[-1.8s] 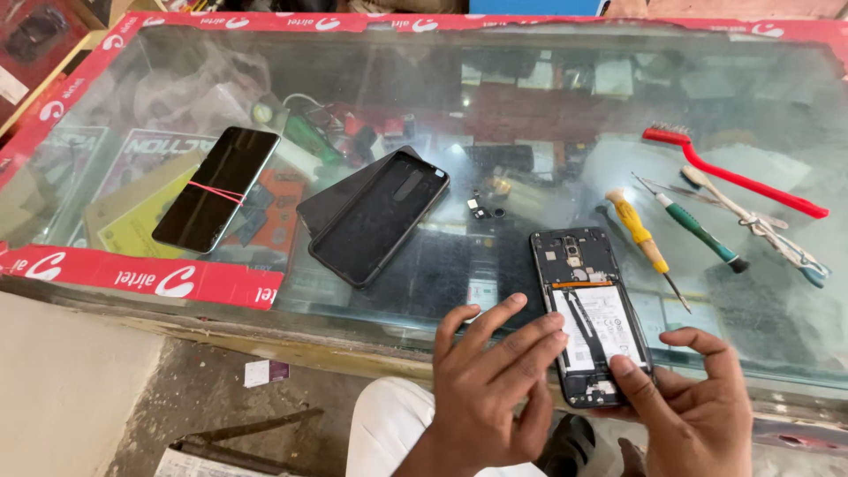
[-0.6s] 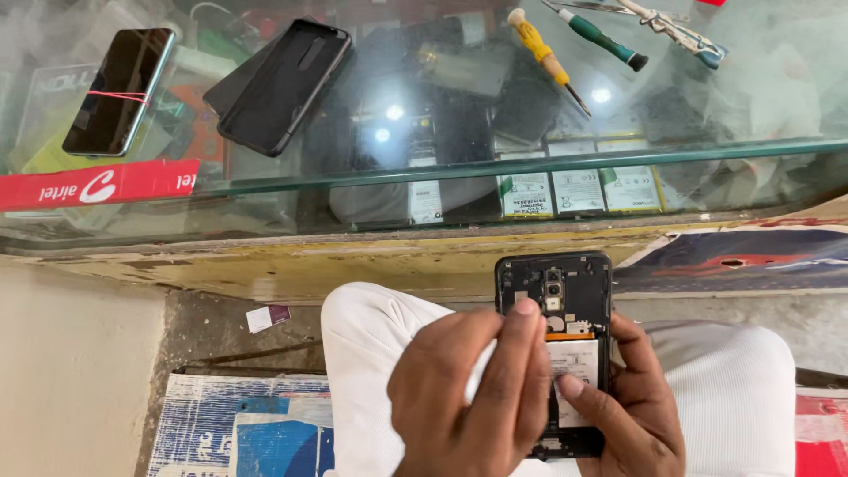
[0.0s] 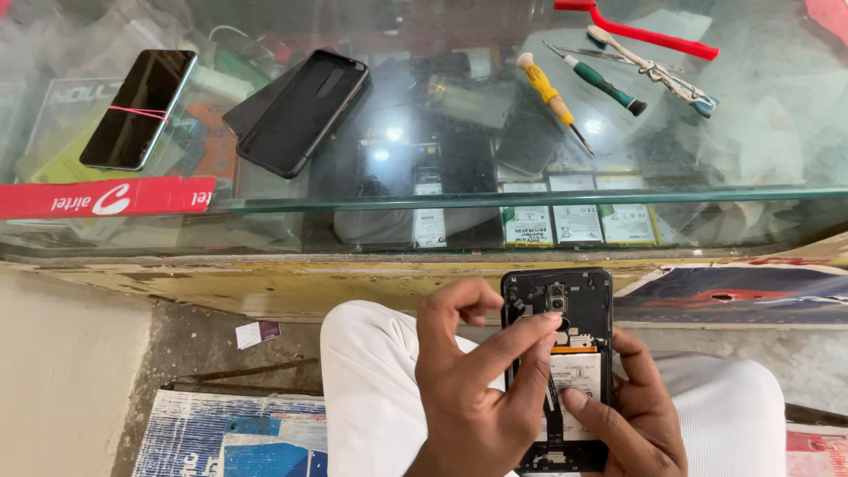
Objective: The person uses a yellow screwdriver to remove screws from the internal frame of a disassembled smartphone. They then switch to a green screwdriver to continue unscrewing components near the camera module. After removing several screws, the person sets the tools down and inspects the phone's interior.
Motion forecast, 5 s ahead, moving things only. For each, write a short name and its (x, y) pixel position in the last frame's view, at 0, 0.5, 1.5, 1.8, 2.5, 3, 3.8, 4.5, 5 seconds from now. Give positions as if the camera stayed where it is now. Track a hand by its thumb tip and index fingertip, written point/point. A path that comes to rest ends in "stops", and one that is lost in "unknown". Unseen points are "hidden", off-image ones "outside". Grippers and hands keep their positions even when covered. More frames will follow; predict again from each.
black smartphone with exposed battery: (559, 368) (547, 341) (564, 378) (564, 386) (563, 385) (561, 389) (571, 391) (574, 392) (542, 357)
left hand: (550, 340)/(543, 311) (535, 305)/(486, 260) (531, 336)/(526, 305) (532, 352)/(526, 317) (524, 341)/(521, 311) (523, 348)/(523, 327) (543, 361)/(541, 333) (542, 363)/(474, 316) (518, 305)/(466, 280)
right hand: (575, 398)/(589, 332) (581, 337)/(622, 273) (606, 353)/(639, 311) (594, 364)/(641, 323) (585, 364)/(639, 316) (583, 368)/(636, 324) (587, 385)/(648, 357) (587, 398)/(665, 373) (557, 345)/(612, 314)

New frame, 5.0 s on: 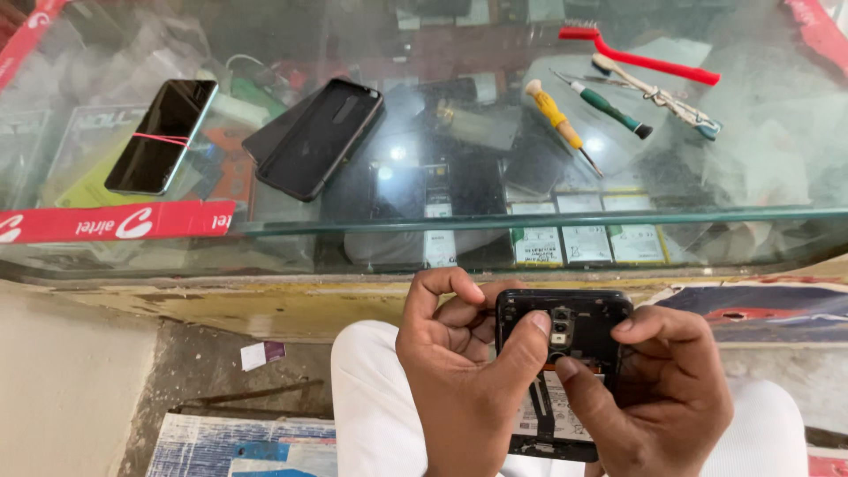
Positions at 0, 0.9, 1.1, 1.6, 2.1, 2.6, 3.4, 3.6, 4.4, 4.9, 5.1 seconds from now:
black smartphone with exposed battery: (559, 374) (545, 317) (547, 320) (547, 327) (540, 321) (535, 324) (519, 302) (516, 302) (533, 317) (554, 295) (549, 258)
left hand: (535, 321)/(482, 296) (515, 264)/(481, 227) (510, 275)/(474, 237) (513, 288)/(478, 253) (506, 281)/(479, 260) (503, 284)/(477, 266) (491, 273)/(456, 254) (491, 277)/(456, 253) (512, 313)/(481, 257) (606, 309)/(507, 249) (604, 262)/(505, 215)
right hand: (572, 362)/(626, 330) (556, 290)/(595, 252) (557, 289)/(598, 249) (565, 307)/(602, 259) (553, 299)/(602, 240) (543, 297)/(599, 232) (489, 361)/(537, 269) (494, 377)/(527, 280) (590, 387)/(528, 309) (582, 393)/(549, 370) (586, 332)/(547, 303)

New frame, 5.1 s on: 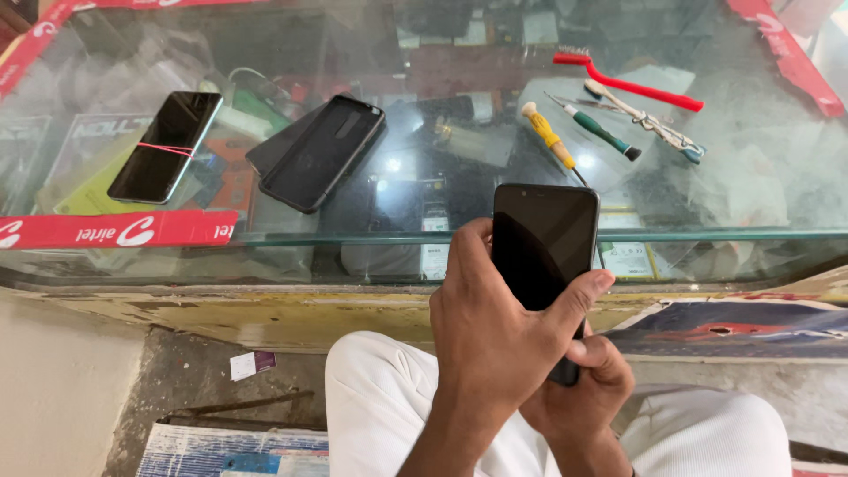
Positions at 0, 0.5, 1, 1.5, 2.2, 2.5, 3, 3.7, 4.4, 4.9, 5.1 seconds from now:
black smartphone with exposed battery: (543, 272) (527, 146) (519, 130) (525, 136) (526, 140) (526, 138) (525, 140) (527, 143) (527, 142) (525, 137) (524, 132)
left hand: (596, 276)/(501, 229) (470, 124)/(484, 117) (475, 134)/(489, 114) (482, 139)/(492, 115) (483, 137)/(494, 114) (485, 139)/(493, 112) (484, 136)/(492, 120) (486, 142)/(496, 122) (483, 141)/(493, 126) (484, 139)/(493, 124) (482, 134)/(485, 109)
right hand: (578, 345)/(541, 316) (583, 188)/(505, 139) (575, 111)/(503, 112) (581, 107)/(512, 108) (583, 105)/(515, 110) (582, 106)/(511, 115) (575, 117)/(496, 120) (581, 116)/(504, 118) (580, 116)/(507, 117) (576, 115)/(505, 119) (576, 107)/(505, 114)

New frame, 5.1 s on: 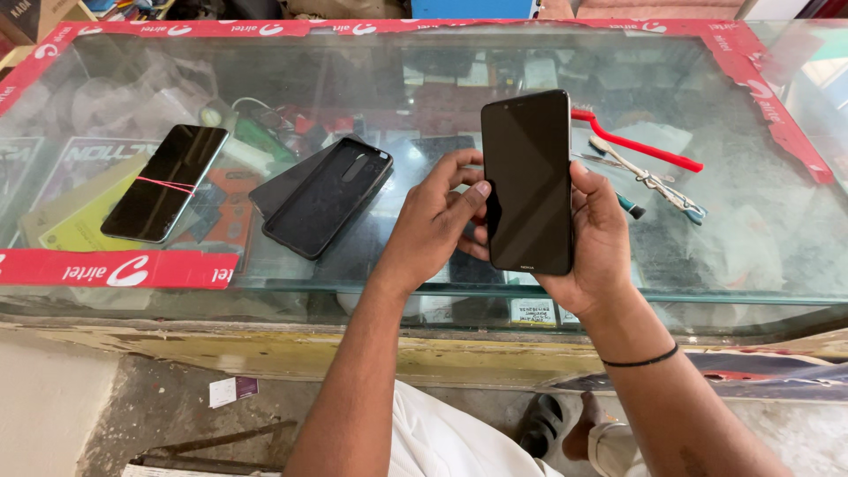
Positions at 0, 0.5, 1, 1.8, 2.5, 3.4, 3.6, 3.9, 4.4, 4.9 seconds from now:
black smartphone with exposed battery: (527, 183) (517, 187) (510, 181) (495, 194) (503, 254) (503, 246) stops
left hand: (486, 183)/(489, 157) (516, 238)/(514, 172) (497, 230)/(501, 177) (477, 203)/(495, 198) (473, 250)/(475, 248) (475, 208)/(475, 192) (476, 213)/(483, 196) (481, 226)/(488, 212) stops
right hand: (579, 163)/(509, 164) (522, 207)/(533, 158) (500, 210)/(531, 154) (498, 213)/(516, 182) (517, 333)/(516, 274) (529, 324)/(534, 276) (526, 327)/(532, 279) (522, 332)/(528, 283) (517, 332)/(526, 283) (514, 333)/(529, 275)

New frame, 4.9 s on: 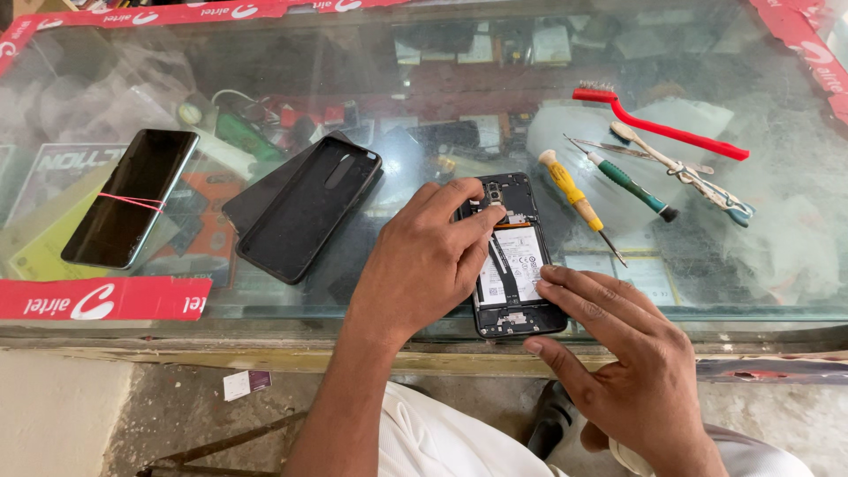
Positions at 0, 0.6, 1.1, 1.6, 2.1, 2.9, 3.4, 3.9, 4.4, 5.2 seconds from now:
black protective phone case: (310, 208) (310, 208) (310, 208) (310, 208) (310, 208) (227, 184) (236, 218) stops
black phone back panel: (252, 203) (252, 203) (252, 203) (252, 203) (252, 203) (252, 203) (351, 280) (352, 278) (560, 417) (551, 369)
left hand: (484, 231)/(498, 214) (486, 237)/(497, 218) (485, 237)/(493, 216) (486, 238)/(495, 218) (343, 249)/(312, 207) (251, 215)/(226, 192) (339, 334)/(343, 285) (315, 319)/(307, 302) (456, 396)/(439, 383) (507, 412)/(493, 407)
right hand: (527, 349)/(542, 285) (530, 347)/(542, 295) (532, 348)/(540, 297) (531, 347)/(542, 295) (532, 344)/(551, 272) (532, 329)/(548, 267) (535, 325)/(549, 266) (536, 318)/(552, 262) (518, 395)/(525, 323) (567, 388)/(561, 357)

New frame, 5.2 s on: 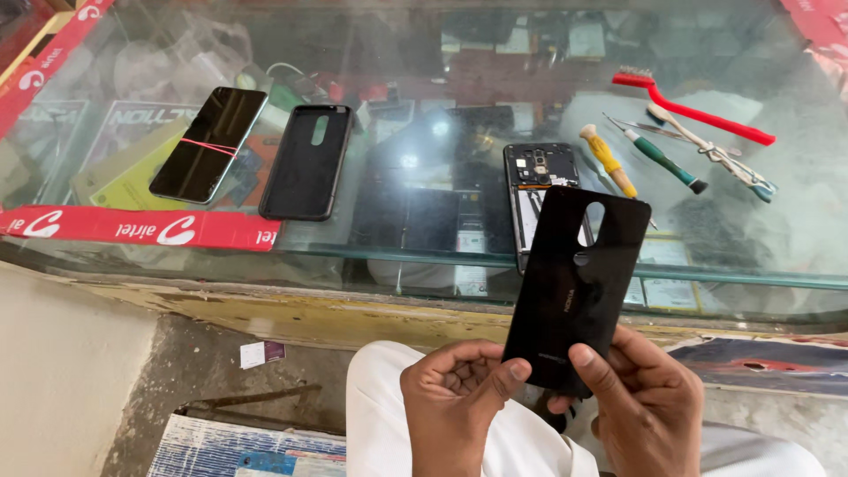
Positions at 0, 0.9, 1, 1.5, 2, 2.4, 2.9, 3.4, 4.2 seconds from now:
black phone back panel: (576, 290) (457, 141) (457, 146) (481, 162) (465, 167) (462, 173) (482, 176) (482, 182) (488, 184)
white toothbrush wrapped in cord: (710, 151) (710, 151) (702, 154) (764, 137) (532, 265) (483, 244) (521, 219) (503, 165) (623, 200)
left hand: (524, 360)/(510, 358) (414, 135)/(446, 97) (418, 138)/(448, 102) (432, 134)/(482, 118) (398, 131)/(451, 116) (397, 126)/(467, 113) (430, 133)/(494, 113) (436, 135)/(502, 120) (440, 132)/(506, 110)
right hand: (580, 347)/(577, 322) (720, 194)/(731, 177) (713, 177)/(736, 148) (754, 175)/(778, 165) (541, 302)/(559, 274) (499, 280)/(507, 251) (539, 248)/(545, 228) (515, 196)/(526, 175) (629, 230)/(651, 209)

